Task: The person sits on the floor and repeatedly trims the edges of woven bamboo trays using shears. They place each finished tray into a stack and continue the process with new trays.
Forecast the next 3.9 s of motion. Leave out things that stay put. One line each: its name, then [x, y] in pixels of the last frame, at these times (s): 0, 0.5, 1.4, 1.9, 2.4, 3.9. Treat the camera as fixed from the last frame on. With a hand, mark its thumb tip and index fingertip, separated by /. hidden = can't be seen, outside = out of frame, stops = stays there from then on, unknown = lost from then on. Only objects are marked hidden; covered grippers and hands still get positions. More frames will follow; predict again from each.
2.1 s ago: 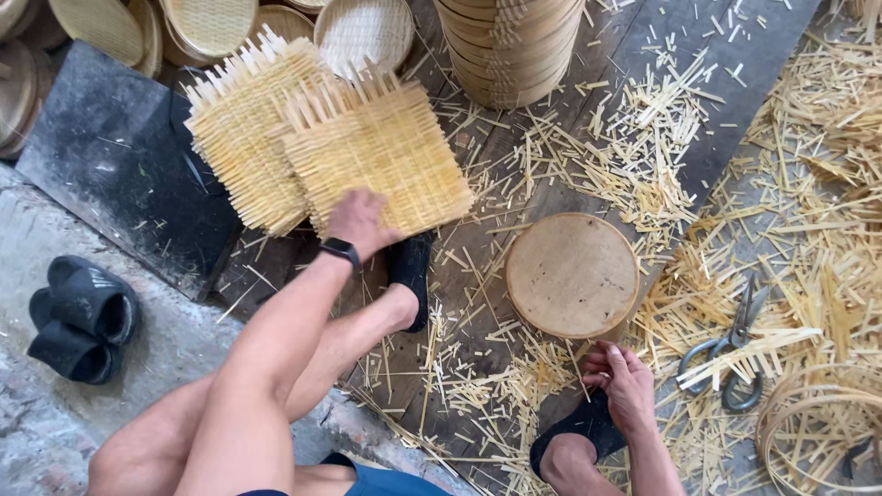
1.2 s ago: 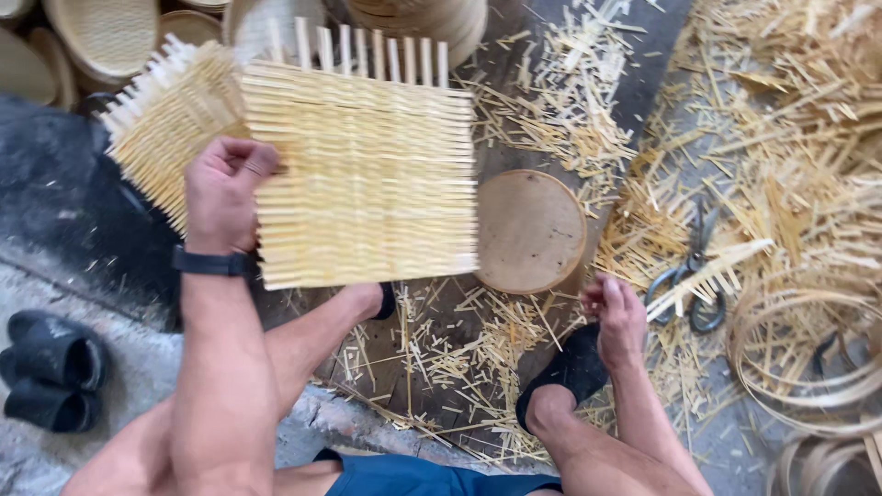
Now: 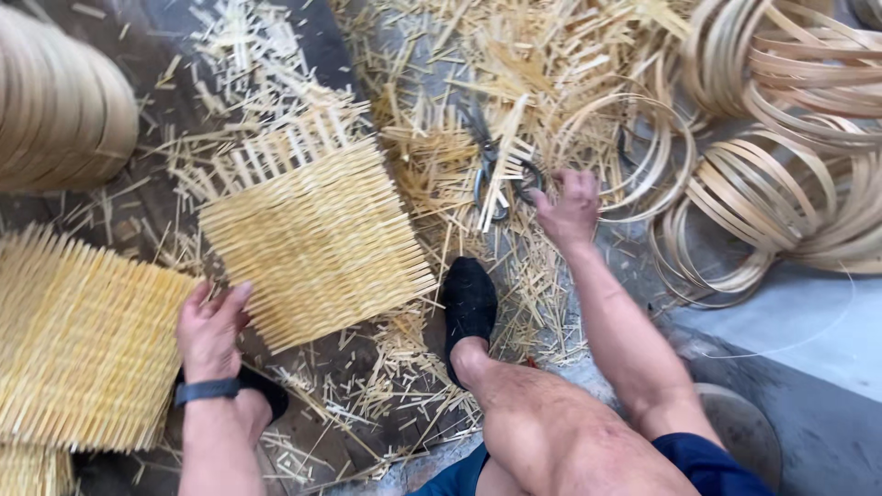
thin bamboo hoop: [617, 157] [632, 155] [387, 359] [407, 380] [303, 262] [316, 232]
left hand: [244, 290]/[212, 278] [195, 279]/[168, 269] [248, 320]/[263, 290] [197, 256]/[278, 325] [144, 293]/[179, 296] [260, 263]/[250, 257]
right hand: [531, 193]/[553, 178] [600, 214]/[603, 212] [364, 277]/[341, 240] [290, 333]/[289, 330] [398, 176]/[382, 208] [381, 209]/[378, 194]

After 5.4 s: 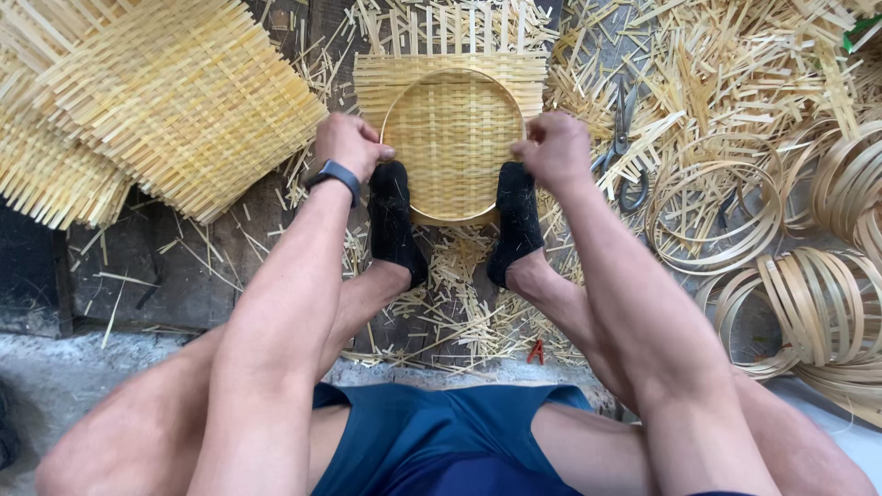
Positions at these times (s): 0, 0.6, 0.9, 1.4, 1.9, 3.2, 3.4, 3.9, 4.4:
woven bamboo mat: [451, 142] [463, 110] [470, 129] [464, 138] [464, 146] [479, 137] [490, 122] [476, 138] [494, 149]
round wooden mold with handle: hidden hidden hidden hidden hidden [470, 144] [478, 135] [469, 148] [488, 160]
metal shears: [620, 149] [620, 149] [620, 149] [620, 149] [620, 149] [660, 133] [628, 176] [551, 162] [551, 161]
thin bamboo hoop: [452, 146] [466, 134] [468, 140] [460, 148] [459, 158] [465, 146] [474, 133] [465, 146] [483, 159]
left hand: [390, 150]/[376, 139] [455, 51]/[448, 56] [463, 51]/[457, 68] [455, 60]/[442, 81] [439, 65]/[419, 107] [492, 165]/[444, 86] [491, 171]/[465, 79] [482, 184]/[468, 93] [490, 199]/[497, 121]
right hand: [510, 150]/[526, 135] [443, 202]/[433, 139] [492, 59]/[488, 56] [511, 78]/[505, 121] [521, 80]/[512, 123] [625, 170]/[619, 164] [593, 207]/[595, 211] [530, 192]/[533, 200] [583, 174]/[592, 177]

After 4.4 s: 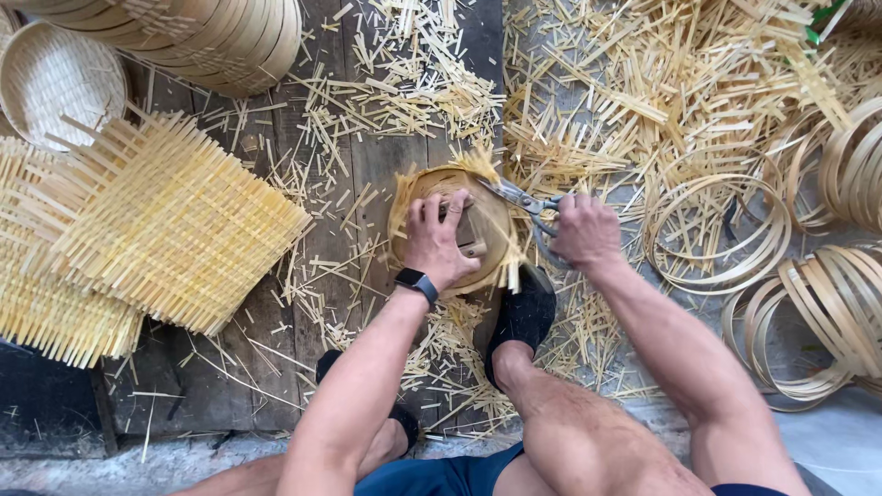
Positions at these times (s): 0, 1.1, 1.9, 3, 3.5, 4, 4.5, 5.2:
woven bamboo mat: [455, 226] [454, 230] [452, 238] [436, 224] [445, 227] [444, 232] [438, 233] [436, 242]
round wooden mold with handle: [460, 227] [460, 231] [456, 238] [437, 224] [448, 229] [448, 233] [440, 233] [436, 243]
metal shears: [531, 208] [522, 190] [513, 190] [526, 191] [515, 191] [509, 176] [510, 187] [517, 198]
thin bamboo hoop: [456, 227] [456, 231] [453, 238] [436, 225] [445, 228] [444, 232] [438, 233] [436, 243]
left hand: [472, 262]/[460, 191] [454, 262]/[486, 208] [480, 268]/[477, 223] [470, 260]/[428, 186] [435, 263]/[469, 203] [478, 259]/[464, 195] [454, 274]/[475, 228] [472, 268]/[473, 263]
right hand: [566, 214]/[577, 214] [537, 209]/[566, 196] [538, 203]/[561, 190] [544, 207]/[557, 188] [535, 209]/[562, 195] [532, 197]/[546, 183] [534, 192]/[547, 188] [546, 214]/[558, 210]

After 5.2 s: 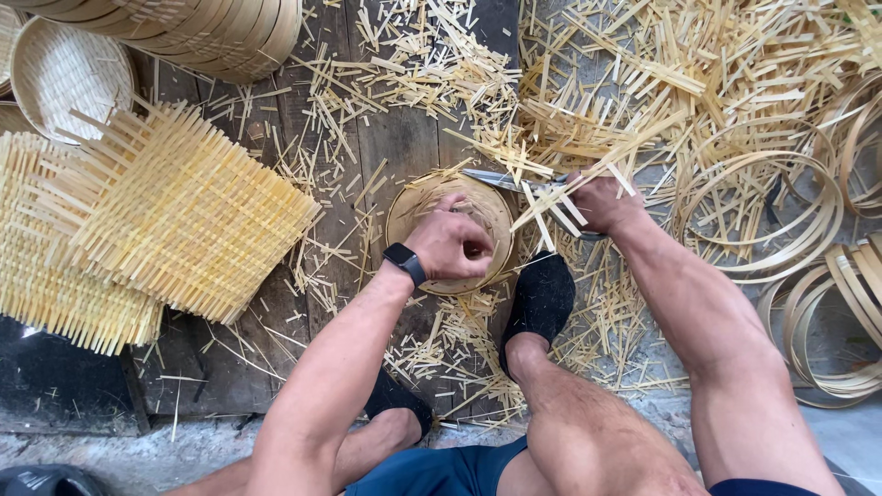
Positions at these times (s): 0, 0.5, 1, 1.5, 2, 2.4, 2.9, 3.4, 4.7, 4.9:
woven bamboo mat: [448, 231] [460, 233] [467, 234] [464, 234] [459, 210] [448, 198] [465, 194] [423, 200] outside outside
round wooden mold with handle: [448, 233] [461, 235] [468, 236] [465, 235] [459, 210] [452, 200] [480, 207] [595, 192] [599, 221] [604, 225]
metal shears: [531, 186] [637, 135] stops
thin bamboo hoop: [448, 233] [460, 233] [468, 234] [464, 234] [459, 210] [448, 199] [468, 195] [422, 200] outside outside
left hand: [485, 259]/[486, 253] [453, 169]/[444, 169] [484, 170]/[473, 168] [415, 215]/[407, 212] [425, 246]/[430, 245] [416, 238]/[419, 240] [453, 211]/[449, 178] [355, 165]/[362, 200] outside outside
right hand: [567, 199]/[581, 194] [606, 182]/[618, 172] [519, 221]/[525, 225] [516, 238]/[519, 238] [505, 246]/[500, 245] [496, 233]/[514, 223] [479, 235]/[505, 194] [602, 209]/[643, 181] [587, 230]/[639, 192] [592, 232]/[646, 193]

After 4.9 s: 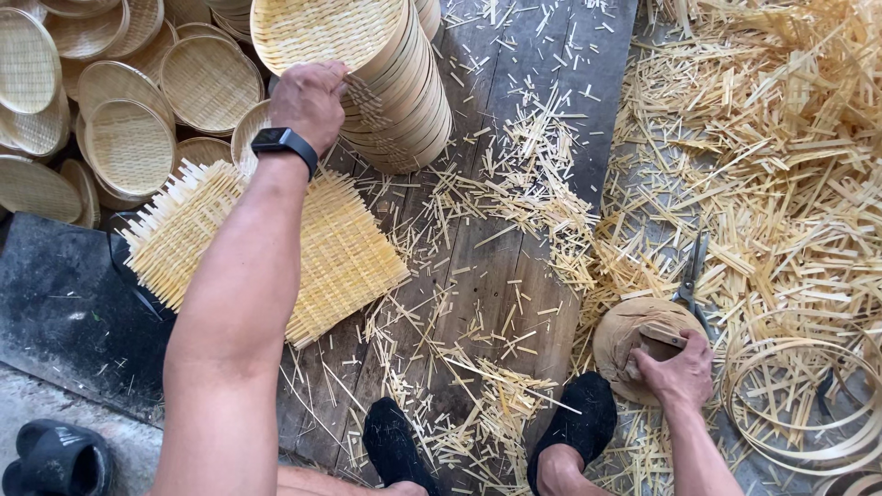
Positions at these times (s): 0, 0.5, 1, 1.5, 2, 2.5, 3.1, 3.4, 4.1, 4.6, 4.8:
woven bamboo mat: [328, 25] [318, 64] hidden hidden hidden hidden hidden hidden hidden hidden hidden
woven bamboo mat: [331, 254] [331, 254] [303, 242] [420, 247] [517, 287] [526, 283] stops
round wooden mold with handle: [649, 349] [540, 285] [514, 293] [514, 293] hidden hidden hidden hidden hidden hidden hidden
thin bamboo hoop: hidden hidden hidden hidden [801, 385] [801, 385] [842, 407] [819, 318] [586, 443] [562, 253] [559, 313]
left hand: [334, 78]/[339, 90] [490, 270]/[495, 269] [346, 305]/[320, 255] [433, 293]/[438, 286] [463, 290]/[452, 275] [453, 276]/[431, 254] [432, 254]/[406, 229] [556, 322]/[543, 299] [521, 259]/[528, 349] [436, 246]/[461, 269] [480, 245]/[481, 275]
right hand: [637, 354]/[691, 331] [600, 295]/[583, 284] [586, 325]/[577, 324] [620, 309]/[597, 304] [564, 311]/[574, 306] [701, 342]/[728, 344] [770, 413]/[792, 427] [809, 395]/[831, 391] [534, 355]/[558, 367] [688, 288]/[638, 302] [668, 287]/[654, 327]

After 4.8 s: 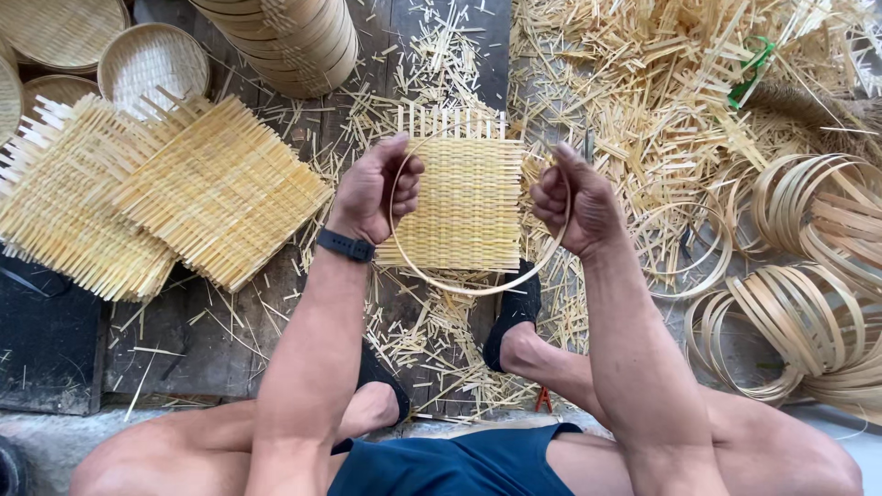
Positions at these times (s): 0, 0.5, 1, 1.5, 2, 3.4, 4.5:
woven bamboo mat: [452, 201] [452, 201] [452, 201] [452, 201] [452, 201] [452, 201] [432, 197]
thin bamboo hoop: [480, 204] [475, 246] [467, 199] [441, 201] [433, 207] [437, 203] [433, 195]
left hand: [401, 139]/[407, 168] [438, 174]/[431, 197] [377, 156]/[396, 181] [367, 180]/[374, 182] [377, 208]/[370, 197] [417, 160]/[411, 145] [431, 135]/[420, 152]
right hand: [566, 149]/[560, 187] [526, 173]/[553, 208] [552, 154]/[546, 190] [505, 198]/[508, 189] [487, 204]/[491, 194] [421, 247]/[433, 192] [454, 141]/[456, 145]

